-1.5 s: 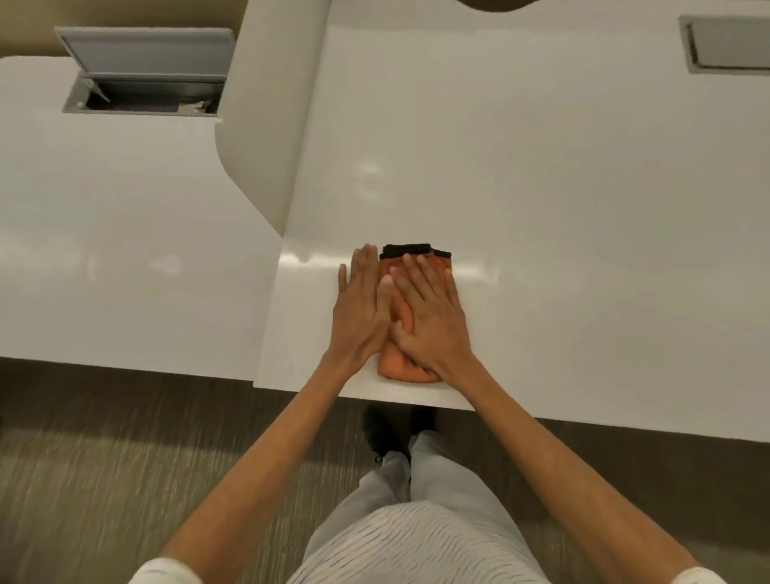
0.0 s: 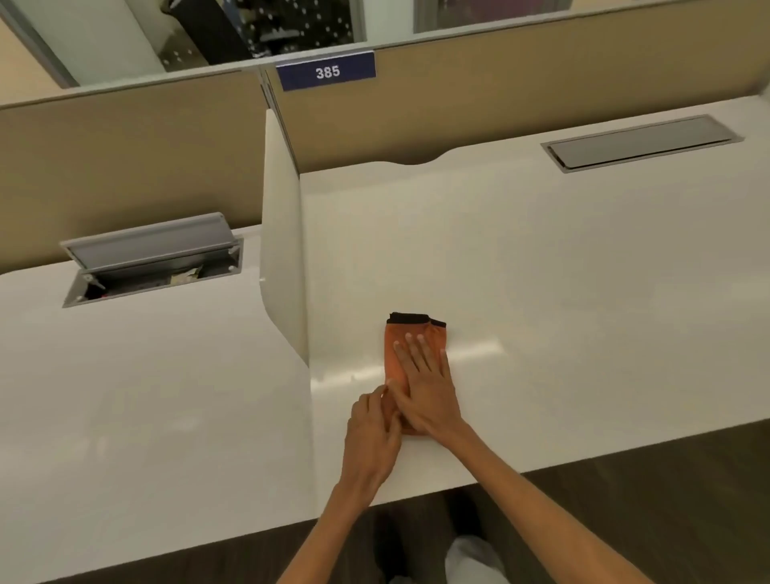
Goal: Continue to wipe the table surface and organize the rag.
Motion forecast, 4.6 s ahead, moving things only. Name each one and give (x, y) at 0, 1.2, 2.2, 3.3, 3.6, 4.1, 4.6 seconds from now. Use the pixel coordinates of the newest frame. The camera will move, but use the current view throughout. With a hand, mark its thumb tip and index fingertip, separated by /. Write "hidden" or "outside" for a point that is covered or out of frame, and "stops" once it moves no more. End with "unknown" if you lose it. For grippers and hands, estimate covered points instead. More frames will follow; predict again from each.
orange rag with black trim: (416, 371) (395, 450) (361, 344) (402, 277) (371, 226) (347, 177) (355, 203)
left hand: (394, 408)/(388, 387) (372, 484)/(375, 436) (343, 280)/(340, 300) (352, 256)/(350, 262) (322, 197)/(326, 200) (309, 199)/(314, 194) (317, 197)/(316, 203)
right hand: (393, 377)/(400, 341) (421, 468)/(417, 432) (419, 335)/(411, 325) (434, 256)/(437, 253) (407, 199)/(404, 196) (387, 192)/(377, 188) (389, 197)/(391, 197)

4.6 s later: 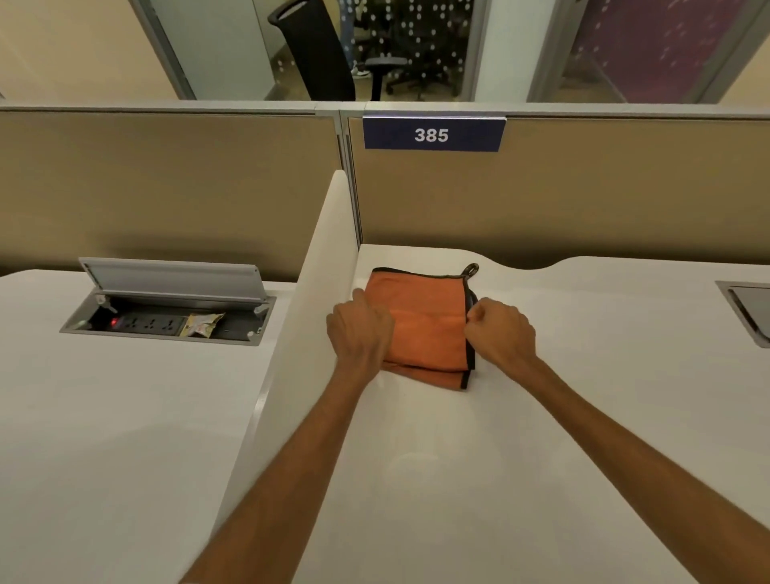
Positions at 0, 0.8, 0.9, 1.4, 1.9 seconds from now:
orange rag with black trim: (421, 325) (417, 308) (418, 312) (418, 312) (422, 321)
left hand: (370, 307)/(367, 312) (379, 282)/(369, 261) (376, 294)/(369, 268) (392, 324)/(369, 300) (375, 345)/(371, 319)
right hand: (474, 328)/(477, 325) (457, 277)/(460, 265) (461, 281)/(467, 261) (460, 333)/(478, 350) (474, 355)/(482, 373)

